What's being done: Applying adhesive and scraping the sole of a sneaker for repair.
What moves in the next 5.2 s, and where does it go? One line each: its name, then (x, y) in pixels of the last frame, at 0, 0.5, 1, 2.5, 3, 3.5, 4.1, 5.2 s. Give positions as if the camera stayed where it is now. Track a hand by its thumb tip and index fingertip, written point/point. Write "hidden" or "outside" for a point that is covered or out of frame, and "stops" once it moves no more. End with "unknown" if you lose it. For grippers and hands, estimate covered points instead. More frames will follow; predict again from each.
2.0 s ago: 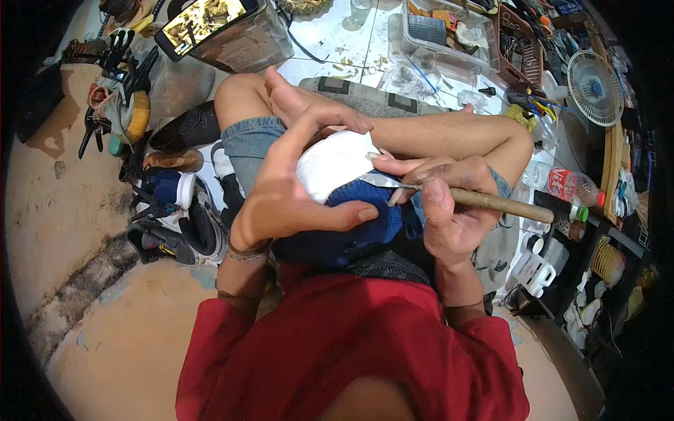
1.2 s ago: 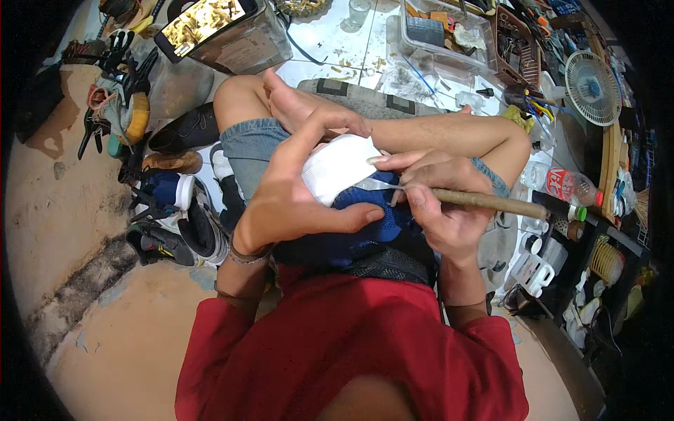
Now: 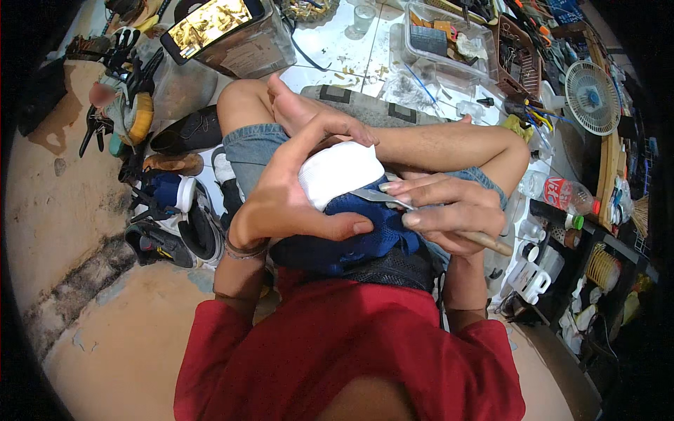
navy blue sneaker with white sole: (345, 207) (350, 217) (352, 219) (338, 201) (322, 189) (325, 157) (330, 148) (352, 91)
wooden-handled palette knife: (436, 220) (430, 231) (437, 226) (513, 169) (479, 164) (421, 131) (450, 84) (374, 15)
left hand: (366, 233)/(362, 136) (360, 243)/(378, 152) (373, 248)/(391, 153) (377, 175)/(368, 127) (275, 132)/(317, 109) (235, 32)/(288, 64) (273, 25)/(332, 42) (356, 68)/(354, 79)
right hand: (409, 227)/(406, 215) (405, 242)/(424, 223) (425, 235)/(438, 220) (517, 163)/(507, 162) (501, 188)/(460, 155) (355, 263)/(386, 174) (439, 206)/(426, 85) (365, 24)/(373, 15)

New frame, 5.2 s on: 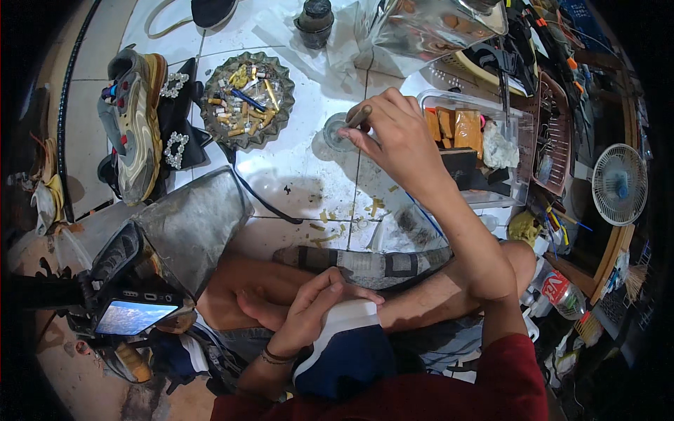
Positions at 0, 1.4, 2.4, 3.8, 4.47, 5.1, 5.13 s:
navy blue sneaker with white sole: (345, 353) (315, 415) outside outside outside stops
wooden-handled palette knife: (358, 118) (516, 408) outside outside outside outside outside
left hand: (343, 280)/(343, 298) outside/(304, 396) outside outside outside stops
right hand: (345, 140)/(358, 119) (532, 414)/(528, 396) outside outside outside outside outside

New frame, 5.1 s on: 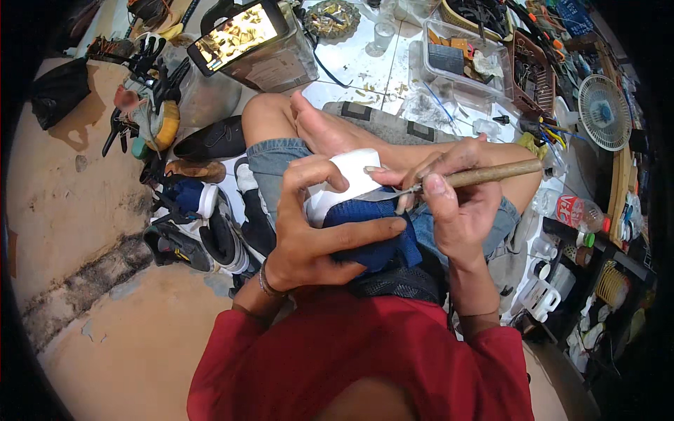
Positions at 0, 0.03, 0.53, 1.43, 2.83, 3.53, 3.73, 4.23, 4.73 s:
navy blue sneaker with white sole: (355, 213) (355, 213) (355, 212) (358, 211) (339, 228) (298, 221) (296, 245) (338, 322) (325, 289)
wooden-handled palette knife: (448, 182) (447, 183) (449, 191) (446, 180) (421, 152) (356, 177) (402, 173) (561, 236) (600, 167)
left hand: (365, 260)/(396, 225) (365, 262)/(396, 227) (362, 263)/(397, 226) (365, 258)/(397, 221) (353, 172)/(341, 154) (139, 188)/(194, 169) (159, 258)/(232, 170) (145, 300)/(263, 246) (128, 294)/(217, 281)
right hand: (426, 174)/(434, 177) (423, 178)/(430, 180) (418, 188)/(424, 185) (407, 189)/(412, 174) (417, 147)/(383, 113) (335, 259)/(326, 150) (401, 263)/(367, 137) outside/(402, 361) (637, 290)/(625, 173)

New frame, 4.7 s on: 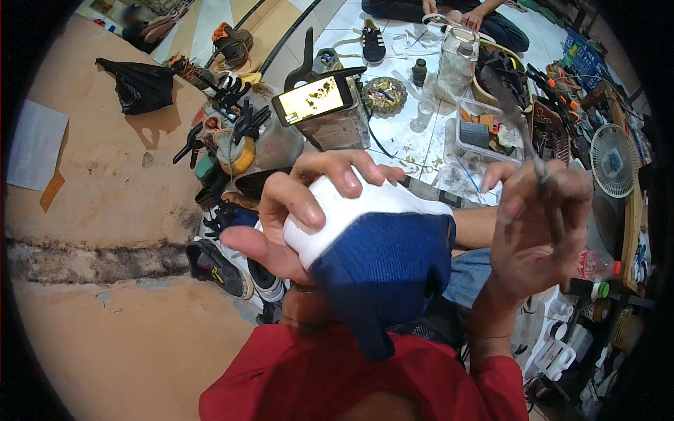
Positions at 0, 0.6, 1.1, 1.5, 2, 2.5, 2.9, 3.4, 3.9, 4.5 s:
navy blue sneaker with white sole: (371, 253) (383, 261) (388, 262) (397, 219) (397, 195) (395, 197) (396, 189) (399, 187) (403, 186) (426, 233)
wooden-handled palette knife: (540, 174) (505, 244) (501, 236) (473, 173) (443, 102) (432, 111) (432, 112) (448, 97) (440, 99) (500, 167)
left hand: (217, 240)/(314, 225) (228, 276)/(337, 244) (246, 297)/(355, 242) (315, 195)/(370, 197) (344, 159)/(367, 170) (338, 171)/(366, 178) (339, 167)/(367, 171) (344, 163)/(371, 170) (361, 157)/(391, 156) (412, 213)/(415, 200)
right hand: (606, 253)/(562, 170) (522, 271)/(501, 218) (484, 256)/(476, 211) (461, 181)/(455, 169) (440, 104)/(443, 104) (430, 117)/(431, 111) (430, 117)/(431, 114) (444, 98)/(443, 96) (443, 94)/(447, 98) (497, 167)/(497, 156)

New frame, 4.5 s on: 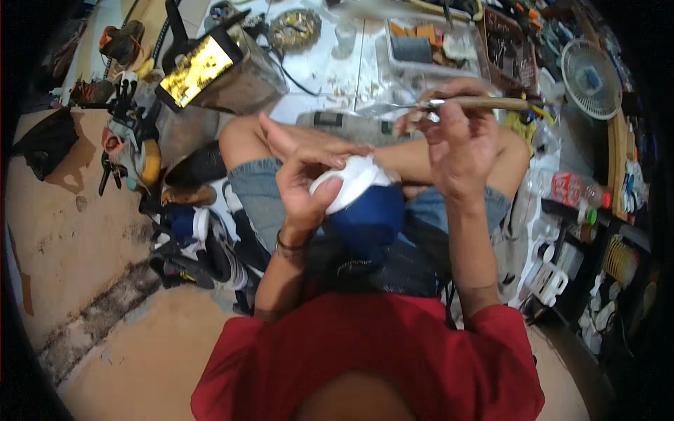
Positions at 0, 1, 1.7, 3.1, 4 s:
wooden-handled palette knife: (448, 103) (427, 173) (421, 171) (423, 173) (420, 183)
left hand: (336, 186)/(338, 165) (375, 230)/(367, 202) (373, 231)/(369, 204) stops
right hand: (444, 105)/(442, 88) (421, 172)/(415, 161) (399, 175)/(396, 166) (410, 172)/(406, 169) (393, 182)/(392, 176)

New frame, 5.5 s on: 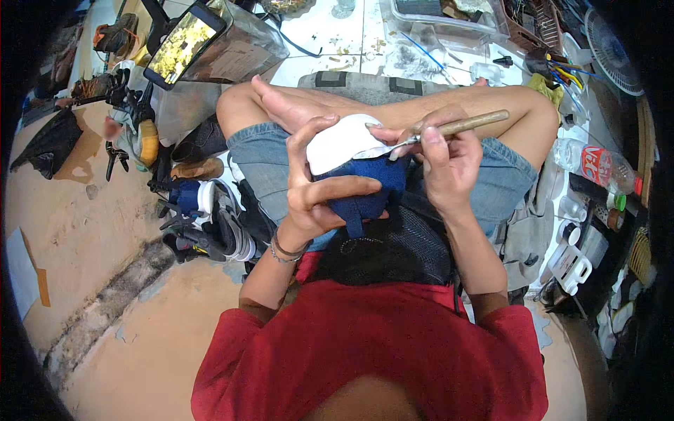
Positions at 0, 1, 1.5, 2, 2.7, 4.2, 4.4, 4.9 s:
navy blue sneaker with white sole: (356, 166) (337, 156) (362, 162) (350, 154) (360, 164) (349, 150) (353, 141) (338, 82)
wooden-handled palette knife: (434, 133) (425, 137) (427, 172) (424, 114) (435, 131) (461, 78) (454, 10) outside
left hand: (379, 210)/(376, 179) (374, 203)/(370, 169) (389, 197)/(382, 165) (374, 203)/(369, 168) (386, 211)/(382, 175) (332, 140)/(321, 102) (352, 125)/(340, 96) (335, 54)/(342, 64)
right hand: (426, 129)/(416, 130) (392, 138)/(389, 130) (397, 162)/(404, 154) (402, 119)/(395, 117) (419, 127)/(415, 128) (457, 70)/(432, 66) (446, 4)/(429, 7) outside

